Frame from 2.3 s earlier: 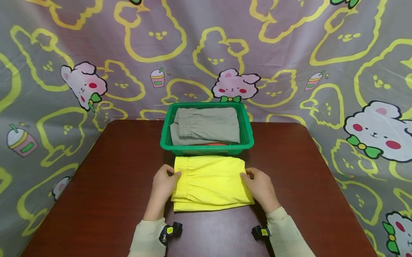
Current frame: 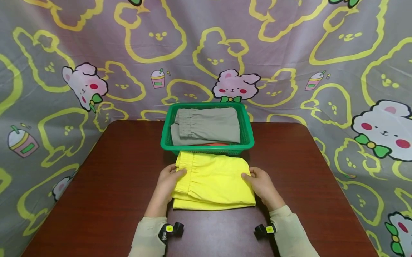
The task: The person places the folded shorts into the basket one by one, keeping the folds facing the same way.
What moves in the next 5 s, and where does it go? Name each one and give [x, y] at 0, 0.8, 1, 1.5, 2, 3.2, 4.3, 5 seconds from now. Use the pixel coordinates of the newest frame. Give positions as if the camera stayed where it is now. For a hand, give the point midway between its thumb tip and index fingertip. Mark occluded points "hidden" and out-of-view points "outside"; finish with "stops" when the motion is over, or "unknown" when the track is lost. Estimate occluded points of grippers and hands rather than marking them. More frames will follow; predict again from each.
folded yellow shorts: [213, 181] [214, 182] [214, 182] [214, 181] [214, 180] [214, 180] [213, 176] [211, 167]
left hand: [181, 167] [184, 170] [183, 170] [182, 169] [181, 169] [177, 168] [175, 164] [171, 155]
right hand: [245, 173] [244, 174] [243, 173] [245, 172] [246, 171] [248, 169] [248, 165] [246, 156]

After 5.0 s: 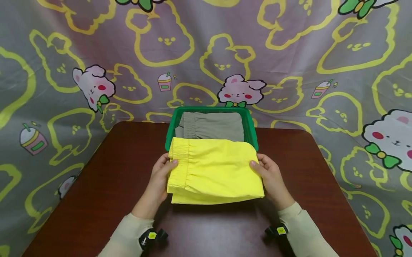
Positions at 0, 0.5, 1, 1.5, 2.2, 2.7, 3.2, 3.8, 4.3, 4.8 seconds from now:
folded yellow shorts: [215, 171] [215, 164] [214, 156] [214, 148] [214, 139] [213, 134] [214, 130] [212, 124] [209, 120] [209, 118]
left hand: [176, 158] [177, 151] [177, 143] [178, 135] [179, 126] [179, 121] [181, 116] [178, 109] [174, 106] [178, 105]
right hand: [251, 161] [251, 155] [250, 148] [250, 140] [249, 132] [248, 128] [247, 124] [245, 119] [241, 115] [241, 112]

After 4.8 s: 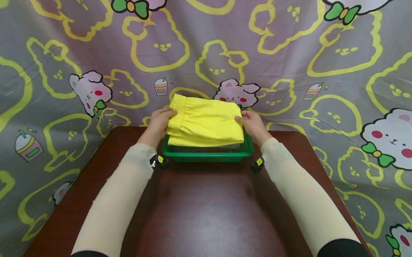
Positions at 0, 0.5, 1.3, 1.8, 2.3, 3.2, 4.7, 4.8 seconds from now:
folded yellow shorts: [205, 121] [207, 122] [208, 128] stops
left hand: [174, 109] [178, 111] [177, 118] [177, 120] [180, 125] [180, 128] stops
right hand: [236, 115] [238, 115] [237, 120] [237, 120] [237, 121] [236, 126] [234, 129] [233, 129]

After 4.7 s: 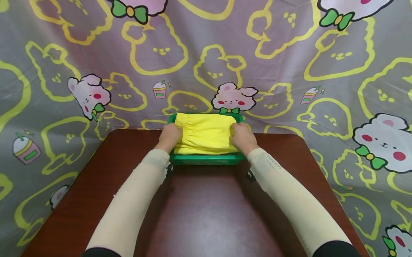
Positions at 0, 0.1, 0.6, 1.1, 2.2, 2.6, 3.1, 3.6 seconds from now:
left hand: [179, 131] [178, 132] [176, 130] [180, 136] [189, 153] [191, 155] [193, 157] [190, 154]
right hand: [232, 132] [231, 132] [229, 134] [226, 140] [235, 148] [238, 151] [243, 154] [245, 154]

